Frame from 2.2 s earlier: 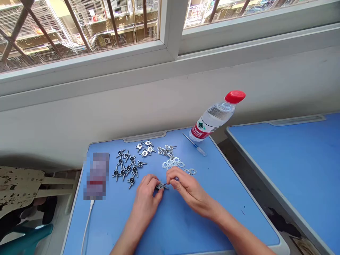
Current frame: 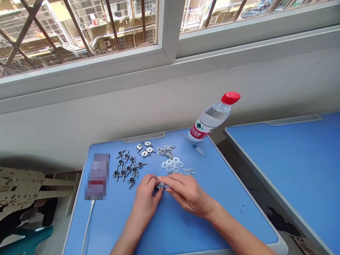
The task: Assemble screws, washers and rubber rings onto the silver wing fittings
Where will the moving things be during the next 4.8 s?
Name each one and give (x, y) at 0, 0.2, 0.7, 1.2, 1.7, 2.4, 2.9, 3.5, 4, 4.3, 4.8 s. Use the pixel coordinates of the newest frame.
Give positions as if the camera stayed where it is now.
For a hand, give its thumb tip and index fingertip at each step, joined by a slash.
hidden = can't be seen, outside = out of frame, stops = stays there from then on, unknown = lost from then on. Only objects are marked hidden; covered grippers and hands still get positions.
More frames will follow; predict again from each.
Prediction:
silver wing fitting: (160, 186) (160, 186) (160, 186) (160, 186) (164, 190) (165, 192) (164, 193) (161, 189) stops
left hand: (159, 187)/(163, 187) (158, 187)/(162, 188) (158, 187)/(163, 188) (160, 189)/(161, 186) (156, 198)/(152, 211) (163, 192)/(169, 189) (163, 192)/(165, 192) (158, 188)/(161, 188) stops
right hand: (170, 187)/(157, 178) (171, 184)/(158, 178) (170, 185)/(159, 181) (169, 178)/(162, 177) (173, 172)/(168, 171) (179, 169)/(171, 167) (179, 167)/(172, 166) (180, 170)/(180, 177) (178, 169)/(175, 174) (170, 174)/(171, 180) (165, 184)/(159, 188)

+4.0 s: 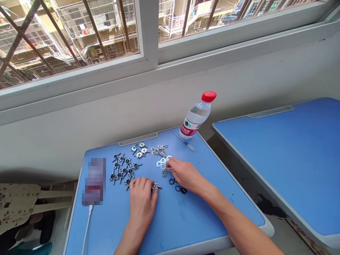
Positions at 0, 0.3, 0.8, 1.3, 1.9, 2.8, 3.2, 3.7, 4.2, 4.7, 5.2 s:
small thin screwdriver: hidden hidden hidden hidden hidden hidden hidden hidden (164, 174) (164, 180) (159, 181)
right hand: (171, 167)/(169, 172) (164, 172)/(164, 177) (159, 182)/(154, 187) (159, 182)/(157, 188) (159, 184)/(157, 188) (158, 184)/(156, 188) (160, 181)/(157, 186) (161, 182)/(158, 190) (164, 172)/(158, 176) (162, 174)/(160, 183) (160, 178)/(158, 185)

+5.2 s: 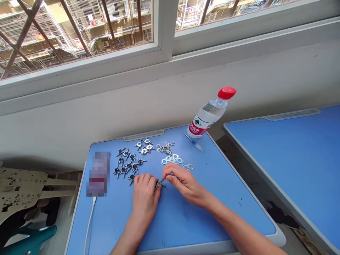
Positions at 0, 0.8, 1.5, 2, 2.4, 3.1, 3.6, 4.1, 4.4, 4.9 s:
right hand: (167, 175)/(164, 182) (167, 180)/(154, 171) (166, 180)/(155, 172) (167, 179)/(156, 171) (169, 181)/(154, 172) (166, 181)/(154, 169) (166, 181)/(155, 176) (165, 180)/(158, 179) stops

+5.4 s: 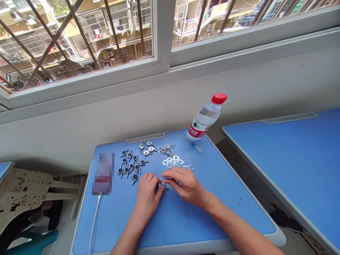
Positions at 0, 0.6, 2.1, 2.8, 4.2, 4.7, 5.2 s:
right hand: (166, 178)/(161, 179) (164, 179)/(157, 180) (162, 182)/(151, 183) (158, 181)/(156, 183) (161, 180)/(154, 180) (157, 181)/(155, 186) (160, 177)/(152, 172)

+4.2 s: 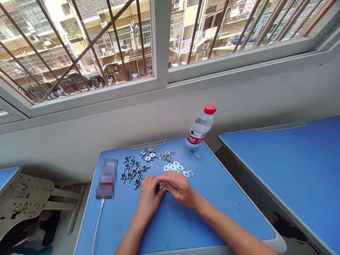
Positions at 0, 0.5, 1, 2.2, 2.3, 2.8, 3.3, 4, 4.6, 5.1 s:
silver wing fitting: (161, 188) (159, 188) (161, 187) (161, 185) (161, 185) (163, 184) (164, 183) (158, 181) stops
left hand: (163, 187)/(163, 186) (161, 187)/(162, 188) (162, 188)/(163, 186) (162, 185)/(162, 185) (162, 185)/(162, 185) (165, 184)/(163, 186) (164, 183)/(163, 183) (161, 183)/(159, 180) (162, 183)/(161, 178) (161, 183)/(163, 182)
right hand: (162, 182)/(156, 182) (159, 183)/(157, 188) (162, 180)/(154, 175) (163, 181)/(156, 178) (164, 180)/(156, 176) (165, 178)/(158, 173) (166, 175)/(159, 170) (159, 178)/(152, 174) (157, 178)/(149, 174) (157, 180)/(154, 177)

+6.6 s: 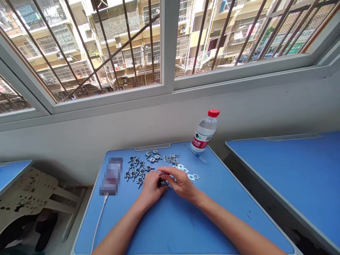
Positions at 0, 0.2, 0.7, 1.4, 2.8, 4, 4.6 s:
right hand: (164, 175)/(156, 169) (163, 174)/(155, 169) (164, 173)/(158, 172) (164, 174)/(160, 171) (164, 173)/(159, 170) (164, 175)/(155, 172) (165, 172)/(163, 175)

